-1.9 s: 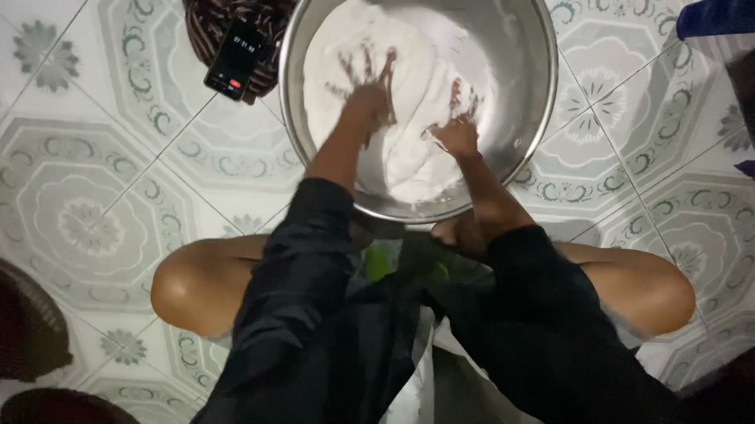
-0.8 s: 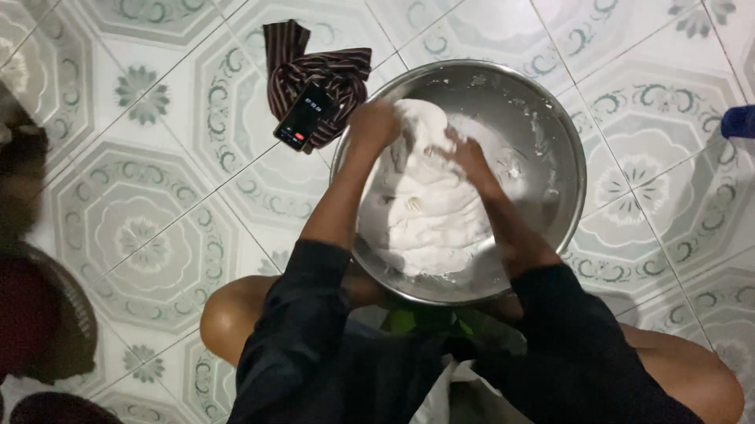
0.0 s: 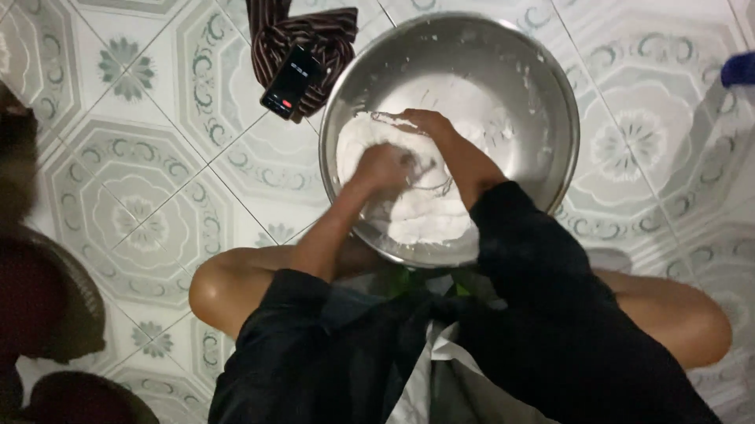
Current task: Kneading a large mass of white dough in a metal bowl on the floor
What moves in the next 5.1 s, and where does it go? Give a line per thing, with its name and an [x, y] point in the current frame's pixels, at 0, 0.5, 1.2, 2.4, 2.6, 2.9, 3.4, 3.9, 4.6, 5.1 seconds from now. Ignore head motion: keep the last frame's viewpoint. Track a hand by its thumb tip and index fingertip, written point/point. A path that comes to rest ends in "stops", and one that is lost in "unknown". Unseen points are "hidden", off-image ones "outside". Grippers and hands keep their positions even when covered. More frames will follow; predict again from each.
white dough: [401, 183] [417, 233] [438, 212] [437, 178] [440, 187] [449, 185] stops
left hand: [416, 170]/[413, 165] [394, 184]/[387, 178] [421, 242]/[419, 211] [406, 197]/[398, 153] [400, 199]/[393, 190] [414, 156]/[422, 184] [416, 152]/[425, 172] [387, 174]/[411, 167] [461, 224]/[456, 214] [442, 201]/[436, 174]
right hand: [393, 103]/[401, 103] [419, 264]/[440, 238] [481, 195]/[456, 191] [467, 182]/[468, 148] [465, 183]/[476, 175] [485, 153]/[464, 172] [480, 155]/[476, 158] [508, 179]/[517, 170] [466, 211]/[425, 182] [445, 213]/[454, 183]

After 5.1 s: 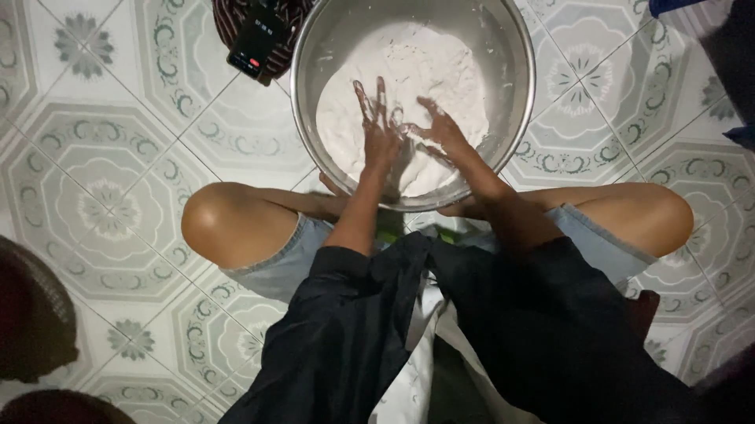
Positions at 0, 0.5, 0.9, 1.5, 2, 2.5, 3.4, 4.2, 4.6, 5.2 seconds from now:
left hand: [395, 114]/[386, 88] [402, 107]/[351, 86] [405, 108]/[373, 83] [422, 136]/[417, 102] [318, 100]/[361, 74] [341, 96]/[391, 79] [322, 102]/[348, 74] [344, 95]/[323, 79] [342, 90]/[325, 82] [353, 88]/[358, 78]
right hand: [403, 138]/[408, 110] [406, 127]/[406, 109] [401, 101]/[401, 100] [402, 119]/[409, 103] [400, 122]/[401, 96] [413, 95]/[415, 88] [388, 141]/[390, 104] [408, 163]/[409, 129] [440, 92]/[424, 59] [429, 142]/[410, 124]

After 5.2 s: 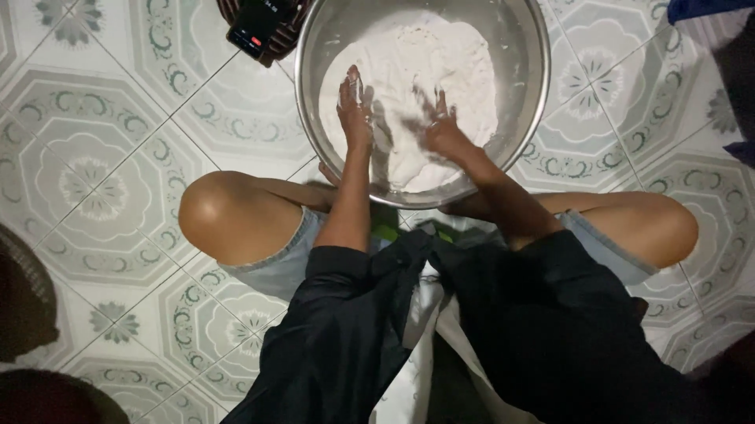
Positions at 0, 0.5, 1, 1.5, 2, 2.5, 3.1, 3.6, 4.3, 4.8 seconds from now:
white dough: [407, 104] [407, 104] [407, 104] [407, 104] [407, 104] [407, 104] [407, 104] [407, 104] [407, 103] [415, 90]
left hand: [350, 80]/[356, 69] [454, 136]/[445, 108] [433, 125]/[442, 118] [424, 118]/[394, 115] [417, 126]/[366, 77] [373, 127]/[340, 75] [423, 108]/[457, 110] [433, 127]/[441, 96] [422, 149]/[401, 122] [404, 2]/outside
right hand: [425, 142]/[407, 121] [464, 64]/[487, 50] [446, 75]/[474, 59] [434, 104]/[458, 82] [458, 94]/[492, 74] [473, 85]/[470, 51] [555, 70]/[479, 39] [548, 67]/[495, 28] [432, 129]/[432, 123] [472, 27]/[479, 27]

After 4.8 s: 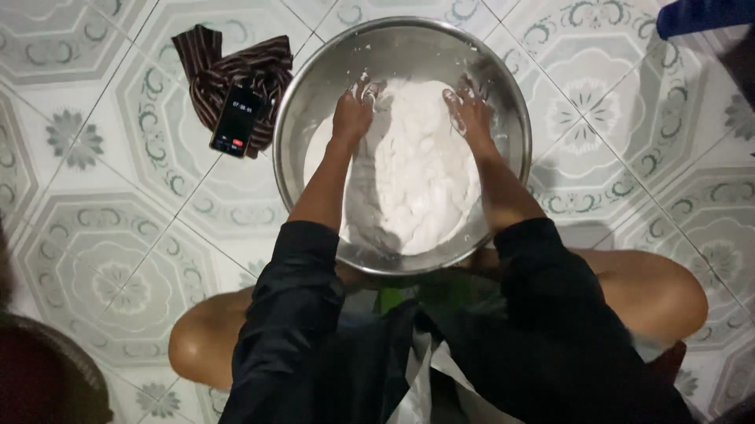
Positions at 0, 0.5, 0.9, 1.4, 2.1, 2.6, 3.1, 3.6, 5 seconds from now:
white dough: [399, 163] [398, 171] [402, 172] [415, 191] [409, 212] [404, 172] [401, 178] [400, 158] [389, 167]
left hand: [371, 88]/[369, 71] [424, 105]/[416, 101] [423, 162]/[409, 154] [387, 131]/[371, 136] [409, 240]/[387, 194] [383, 185]/[384, 159] [399, 195]/[349, 158] [391, 181]/[354, 154] [378, 73]/[360, 77]
right hand: [447, 89]/[456, 82] [404, 144]/[410, 148] [390, 103]/[397, 120] [391, 214]/[395, 181] [430, 223]/[416, 175] [419, 171]/[407, 143] [445, 183]/[431, 128] [451, 144]/[431, 107] [384, 143]/[389, 124]

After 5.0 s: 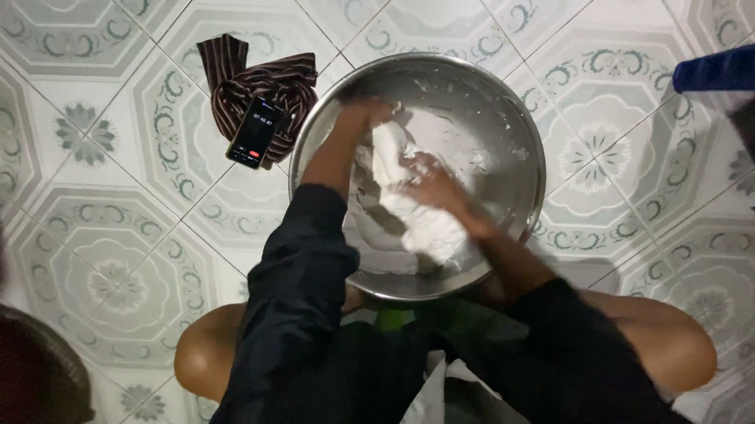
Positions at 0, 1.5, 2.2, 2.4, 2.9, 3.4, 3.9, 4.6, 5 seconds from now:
white dough: [401, 200] [405, 218] [410, 220] [407, 209] [405, 174] [399, 176] [394, 191] [386, 230] [401, 269]
large metal bowl: [418, 177] [418, 177] [418, 177] [418, 177] [426, 147] [423, 171] stops
left hand: [399, 111]/[380, 110] [402, 253]/[392, 210] [398, 246]/[364, 194] [393, 233]/[358, 188] [364, 163]/[380, 117] [363, 152]/[351, 145] [383, 97]/[382, 88] [390, 232]/[387, 231] [397, 257]/[394, 231]
right hand: [397, 175]/[404, 157] [426, 235]/[397, 213] [453, 224]/[435, 174] [443, 216]/[434, 161] [432, 194]/[461, 145] [433, 146]/[457, 139] [398, 142]/[395, 125] [361, 175]/[349, 180] [418, 291]/[410, 256]

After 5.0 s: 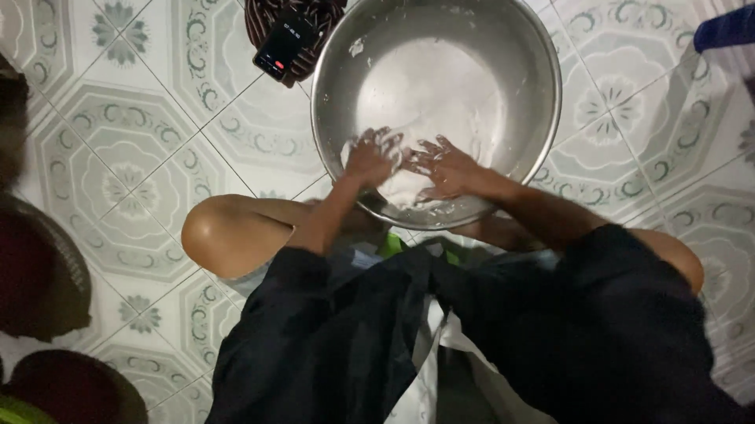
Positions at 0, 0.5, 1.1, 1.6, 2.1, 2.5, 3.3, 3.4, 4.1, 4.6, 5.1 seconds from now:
white dough: [403, 177] [412, 148] [415, 146] [416, 129] [400, 105] [411, 105] [407, 125] [399, 137] [414, 170] [418, 125] [424, 137]
left hand: [401, 160]/[400, 140] [404, 183]/[401, 132] [387, 169]/[398, 116] [389, 147]/[369, 103] [377, 78]/[411, 39] [379, 75]/[367, 49] [394, 93]/[388, 92] [404, 112]/[397, 114] [408, 192]/[403, 137] [402, 159]/[396, 109] [420, 146]/[387, 93]
right hand: [417, 199]/[414, 167] [427, 152]/[404, 125] [447, 154]/[427, 104] [447, 137]/[439, 84] [406, 143]/[455, 120] [431, 41]/[440, 38] [393, 38]/[408, 57] [368, 52]/[381, 67] [439, 192]/[415, 149] [424, 132]/[408, 102] [456, 139]/[446, 77]

